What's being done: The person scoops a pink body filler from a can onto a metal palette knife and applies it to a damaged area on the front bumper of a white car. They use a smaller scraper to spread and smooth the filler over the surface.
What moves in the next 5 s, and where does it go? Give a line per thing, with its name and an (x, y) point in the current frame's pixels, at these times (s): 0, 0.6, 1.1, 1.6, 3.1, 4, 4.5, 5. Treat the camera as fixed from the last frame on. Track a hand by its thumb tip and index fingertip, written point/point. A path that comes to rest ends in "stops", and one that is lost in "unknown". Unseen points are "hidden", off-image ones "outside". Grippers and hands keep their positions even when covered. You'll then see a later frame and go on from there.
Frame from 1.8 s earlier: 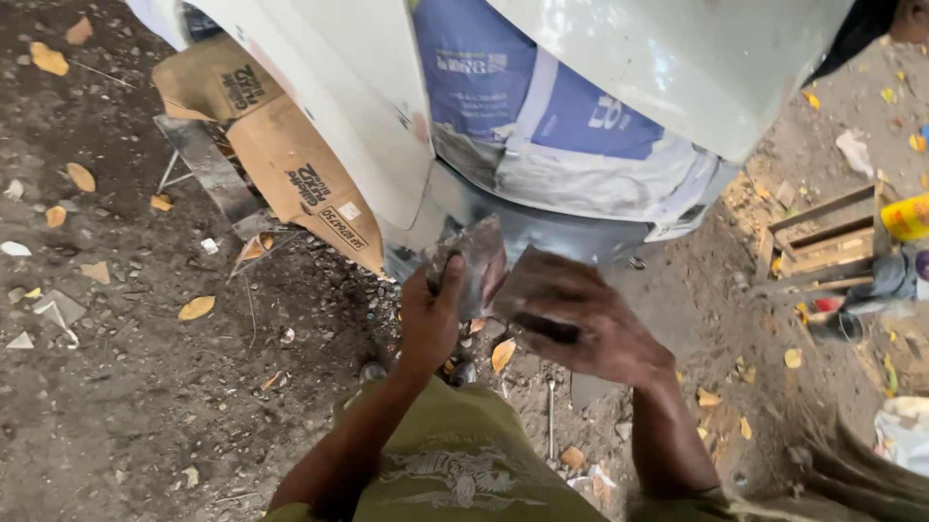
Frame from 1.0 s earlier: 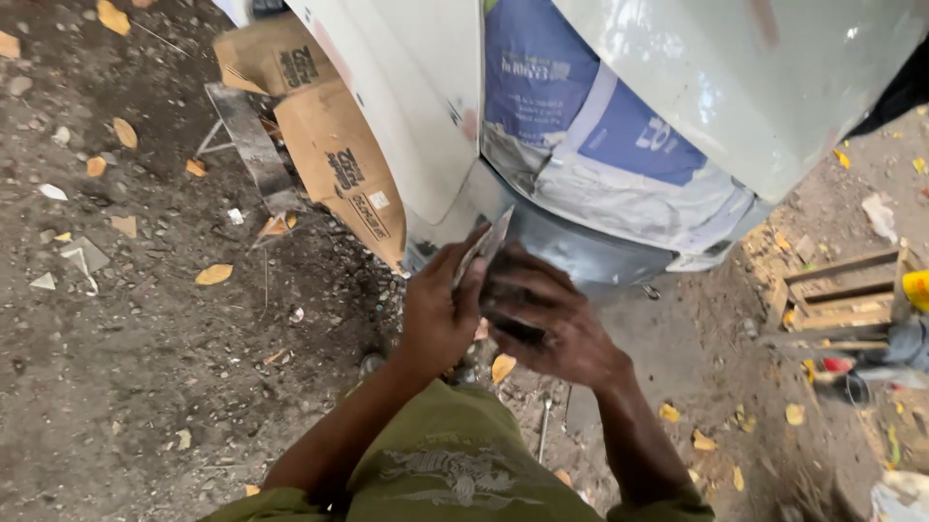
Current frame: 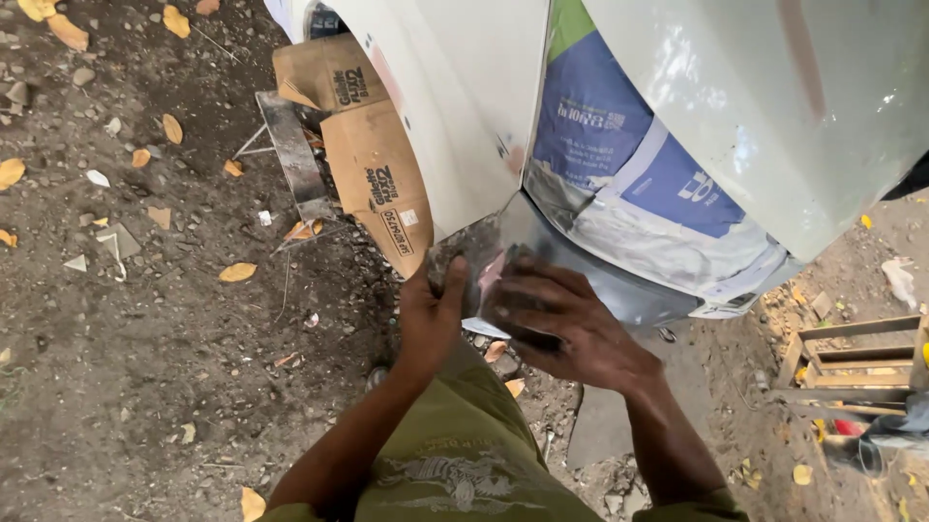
wide metal palette knife with pink filler: (470, 264) (431, 172) (354, 57) (343, 79) outside outside outside outside
small metal scraper with black grip: (520, 302) (489, 167) (397, 112) (419, 61) (272, 8) outside outside outside
left hand: (460, 263)/(468, 269) (409, 156)/(418, 155) (349, 66)/(350, 42) (324, 51)/(322, 74) outside outside outside outside
right hand: (515, 337)/(502, 306) (484, 215)/(484, 178) (393, 156)/(375, 118) (402, 109)/(397, 59) (228, 28)/outside outside outside outside

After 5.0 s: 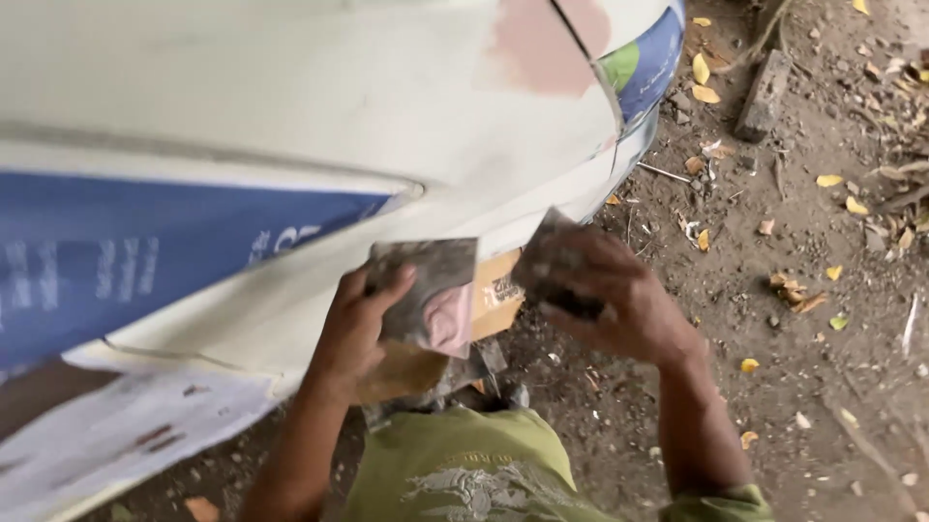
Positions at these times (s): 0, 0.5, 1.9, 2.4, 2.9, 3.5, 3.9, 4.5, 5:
wide metal palette knife with pink filler: (424, 294) (404, 345) (398, 336) (399, 332) (415, 278) (420, 300) (401, 328) (401, 335) (395, 341)
small metal scraper with black grip: (556, 264) (521, 59) (470, 106) (501, 110) (526, 183) (555, 131) (546, 66) (503, 105) (499, 102)
left hand: (414, 270)/(426, 271) (390, 329)/(397, 326) (383, 329)/(376, 321) (382, 326)/(386, 334) (400, 261)/(409, 271) (402, 286)/(410, 294) (386, 319)/(388, 331) (391, 323)/(372, 325) (385, 328)/(362, 333)
right hand: (533, 319)/(519, 294) (487, 68)/(527, 25) (440, 119)/(476, 73) (472, 115)/(508, 73) (505, 222)/(508, 180) (528, 154)/(554, 109) (516, 73)/(553, 41) (482, 116)/(521, 77) (469, 107)/(503, 66)

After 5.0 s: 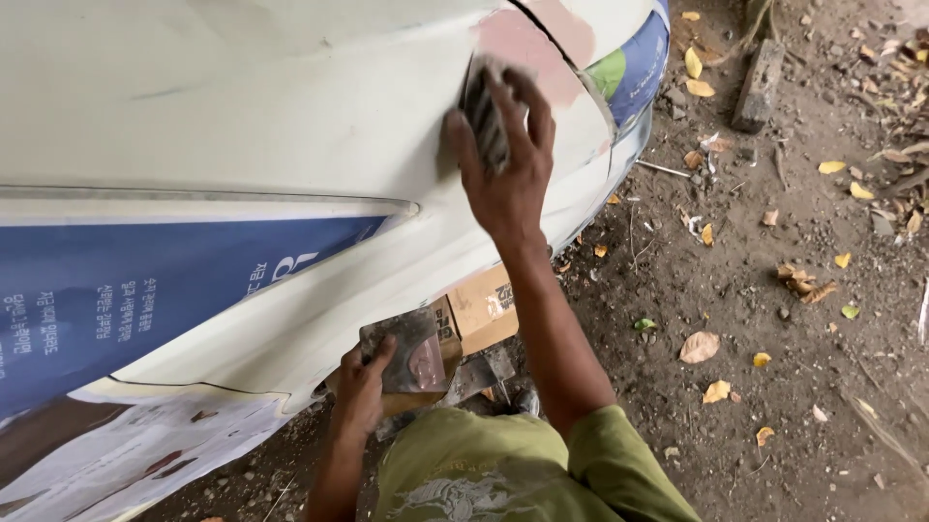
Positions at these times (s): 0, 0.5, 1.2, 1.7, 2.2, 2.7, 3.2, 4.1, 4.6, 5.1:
wide metal palette knife with pink filler: (404, 351) (405, 351) (419, 287) (466, 277) (434, 313) (415, 324) (426, 326) (430, 328) (424, 335) (429, 282)
small metal scraper with black grip: (491, 110) (500, 96) (506, 226) (545, 294) (566, 103) (539, 131) (566, 123) (569, 122) (549, 150) (530, 188)
left hand: (392, 339)/(371, 344) (392, 339)/(393, 341) (404, 280)/(413, 284) (462, 261)/(457, 277) (423, 303)/(428, 314) (401, 318)/(399, 334) (413, 318)/(415, 322) (421, 319)/(421, 319) (414, 326)/(404, 333) (415, 272)/(422, 280)
right hand: (461, 117)/(492, 74) (466, 106)/(496, 58) (483, 259)/(484, 221) (542, 347)/(525, 323) (541, 114)/(567, 76) (515, 142)/(539, 105) (542, 134)/(574, 101) (549, 127)/(578, 97) (525, 161)/(552, 128) (510, 213)/(522, 171)

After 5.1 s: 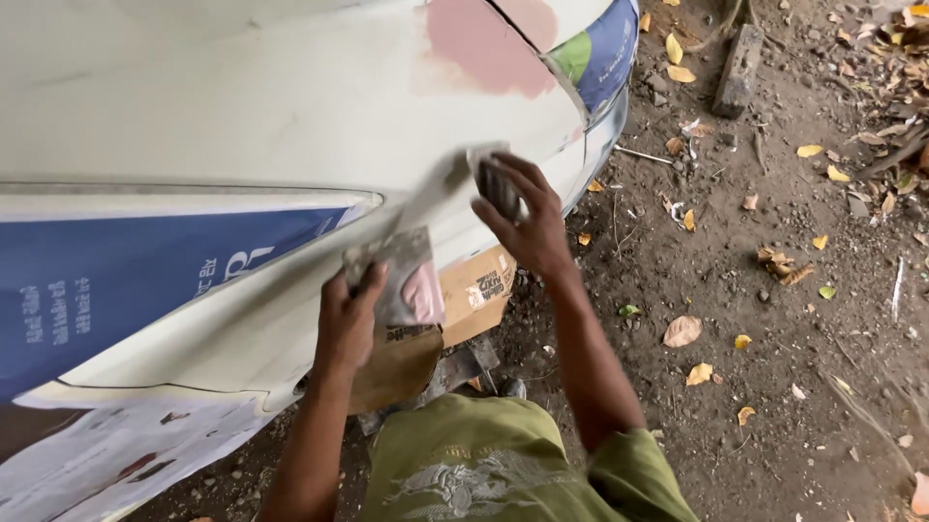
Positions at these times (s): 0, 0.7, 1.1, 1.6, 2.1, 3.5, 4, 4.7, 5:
wide metal palette knife with pink filler: (396, 278) (382, 307) (361, 329) (376, 330) (390, 334) (394, 366) (454, 269) (576, 129) outside
small metal scraper with black grip: (495, 181) (480, 121) (468, 135) (509, 122) (502, 140) (436, 423) (511, 299) (662, 131) (615, 145)
left hand: (381, 268)/(390, 276) (368, 297)/(376, 304) (347, 318)/(360, 324) (362, 319)/(369, 326) (377, 323)/(383, 325) (380, 383)/(388, 357) (440, 250)/(450, 258) (589, 81)/(576, 119) outside
right hand: (475, 206)/(487, 164) (455, 153)/(471, 103) (446, 154)/(464, 106) (478, 138)/(508, 94) (477, 154)/(509, 115) (427, 462)/(418, 417) (494, 359)/(500, 310) (655, 195)/(639, 120) (642, 147)/(614, 144)

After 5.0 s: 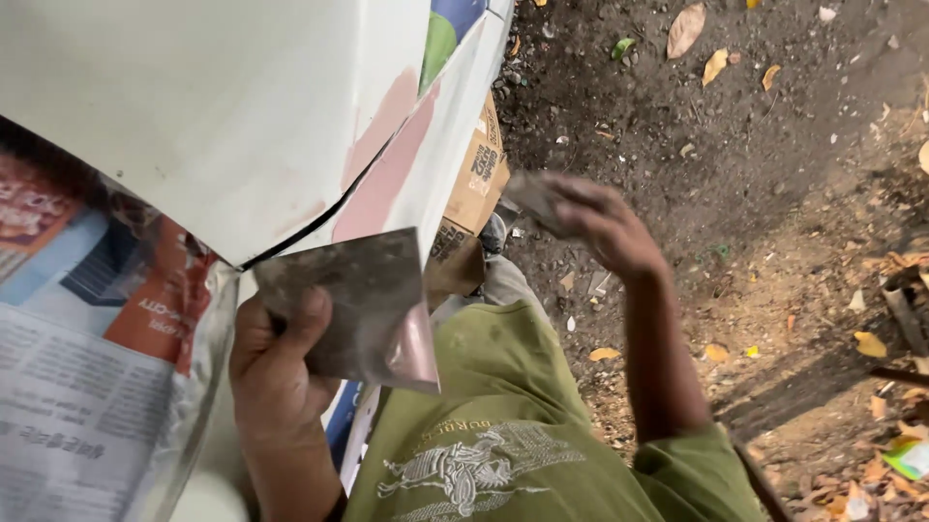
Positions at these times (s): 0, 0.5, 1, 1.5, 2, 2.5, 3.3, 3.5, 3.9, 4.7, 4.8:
wide metal palette knife with pink filler: (356, 307) (314, 292) (309, 297) (299, 300) (286, 310) (261, 321) (245, 335) (219, 345) (150, 352) (142, 343) (137, 350)
small metal scraper with black grip: (537, 202) (467, 127) (448, 124) (430, 142) (459, 125) (438, 143) (420, 186) (413, 192) (396, 213) (370, 248) (368, 257)
left hand: (331, 307)/(337, 284) (261, 302)/(253, 274) (256, 314)/(248, 289) (242, 318)/(233, 286) (237, 330)/(217, 297) (204, 351)/(177, 310) (199, 378)/(172, 331) (242, 365)/(176, 376) (186, 382)/(99, 366) (185, 380)/(103, 365) (173, 367)/(79, 350)
right hand: (560, 213)/(534, 182) (468, 117)/(460, 91) (445, 120)/(450, 89) (432, 147)/(438, 112) (461, 112)/(457, 86) (435, 142)/(442, 107) (409, 187)/(425, 144) (399, 200)/(416, 153) (378, 225)/(399, 171) (347, 279)/(369, 219) (344, 290)/(366, 227)

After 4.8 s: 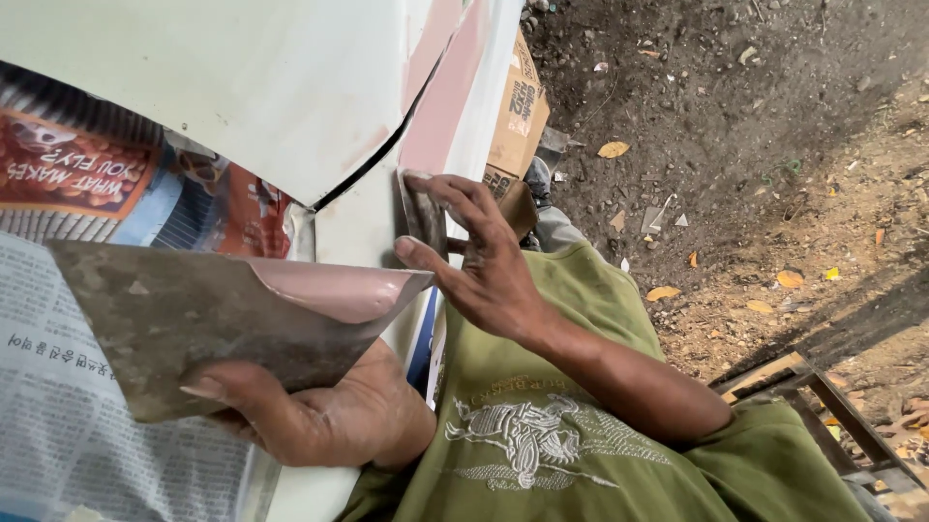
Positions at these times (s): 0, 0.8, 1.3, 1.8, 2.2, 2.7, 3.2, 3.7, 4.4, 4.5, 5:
wide metal palette knife with pink filler: (222, 326) (199, 369) (432, 294) (314, 347) (304, 336) (305, 344) (462, 308) (303, 402) (287, 493) (312, 447) (504, 303)
small metal scraper with black grip: (421, 215) (424, 300) (529, 299) (500, 37) (462, 168) (454, 266) (551, 315) (473, 204) (430, 338) (481, 301) (609, 242)
left hand: (257, 340)/(170, 330) (216, 373)/(146, 337) (395, 304)/(400, 302) (261, 380)/(254, 336) (259, 365)/(240, 323) (279, 382)/(227, 365) (468, 333)/(445, 307) (261, 426)/(242, 393) (213, 519)/(214, 469) (261, 459)/(249, 426) (475, 308)/(488, 295)
right hand: (402, 251)/(415, 184) (417, 338)/(403, 269) (559, 387)/(538, 331) (505, 40)/(501, 15) (460, 188)/(466, 141) (439, 317)/(438, 254) (586, 392)/(558, 330) (453, 258)/(453, 198) (429, 408)/(419, 317) (487, 369)/(472, 294) (607, 314)/(584, 285)

